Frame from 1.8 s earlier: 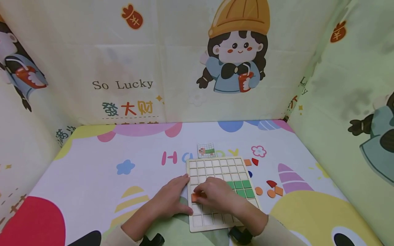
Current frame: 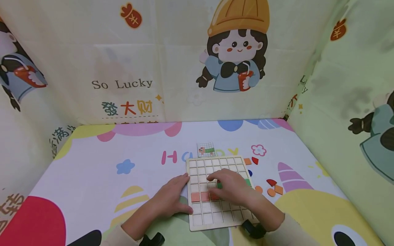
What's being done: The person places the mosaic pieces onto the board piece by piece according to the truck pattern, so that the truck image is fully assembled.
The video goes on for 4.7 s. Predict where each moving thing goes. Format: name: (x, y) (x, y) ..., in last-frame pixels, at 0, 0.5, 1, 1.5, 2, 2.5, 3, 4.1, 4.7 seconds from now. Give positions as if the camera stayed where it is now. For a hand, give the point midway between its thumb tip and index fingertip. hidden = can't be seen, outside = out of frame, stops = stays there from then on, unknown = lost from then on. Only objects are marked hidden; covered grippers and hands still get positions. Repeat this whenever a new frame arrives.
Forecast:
orange square tile: (279, 190) (279, 190) hidden hidden hidden (279, 188) (278, 189) (270, 184) (240, 182)
right hand: (209, 187) (231, 183) (251, 180) (266, 181) (277, 187) (280, 192) (280, 193) (270, 188) (240, 185)

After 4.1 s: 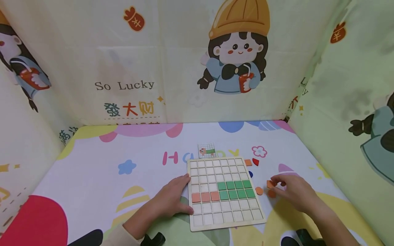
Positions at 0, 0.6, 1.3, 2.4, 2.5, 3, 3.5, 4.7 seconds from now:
orange square tile: (271, 184) (240, 182) (219, 185) (213, 186) stops
right hand: (271, 189) (240, 186) (220, 188) (213, 189) (213, 188) (215, 185) (236, 171) (247, 170)

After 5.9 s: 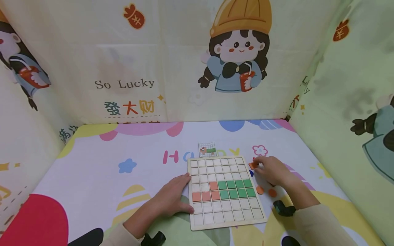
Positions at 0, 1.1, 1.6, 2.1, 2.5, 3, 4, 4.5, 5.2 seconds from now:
orange square tile: (252, 165) (255, 169) (256, 169) (255, 167) (248, 167) (236, 169) (217, 174) (212, 176) (212, 177)
right hand: (254, 168) (256, 170) (257, 171) (255, 170) (249, 169) (236, 171) (216, 177) (212, 178) (211, 179)

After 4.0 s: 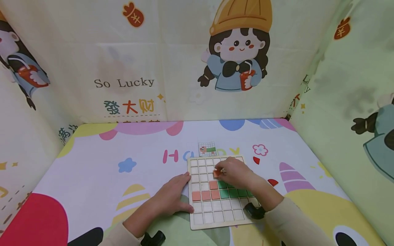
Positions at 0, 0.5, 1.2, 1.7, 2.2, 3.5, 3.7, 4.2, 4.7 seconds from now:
right hand: (216, 176) (212, 178) (211, 178) (211, 178) (214, 174) (249, 163) (251, 163) (255, 163) (255, 164)

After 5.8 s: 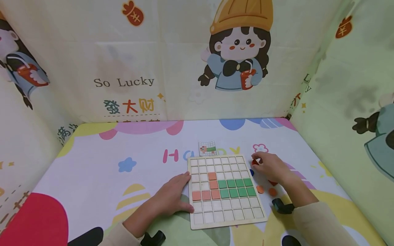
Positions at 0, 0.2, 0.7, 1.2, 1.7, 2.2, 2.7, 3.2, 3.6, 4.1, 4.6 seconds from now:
red quarter-circle tile: (255, 162) (251, 163) (237, 165) (226, 167) (217, 169) (210, 170) (206, 173) (204, 177) stops
right hand: (253, 164) (249, 163) (235, 166) (224, 168) (213, 171) (206, 172) (202, 175) (202, 177) stops

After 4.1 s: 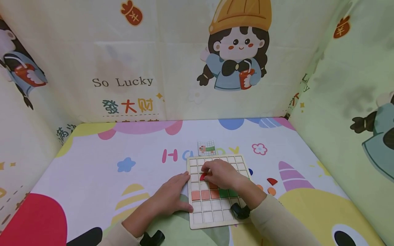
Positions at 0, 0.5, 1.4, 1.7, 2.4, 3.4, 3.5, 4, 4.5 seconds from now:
right hand: (202, 177) (203, 179) (212, 174) (222, 173) (247, 170) (269, 179) (270, 180) (272, 181) (268, 180)

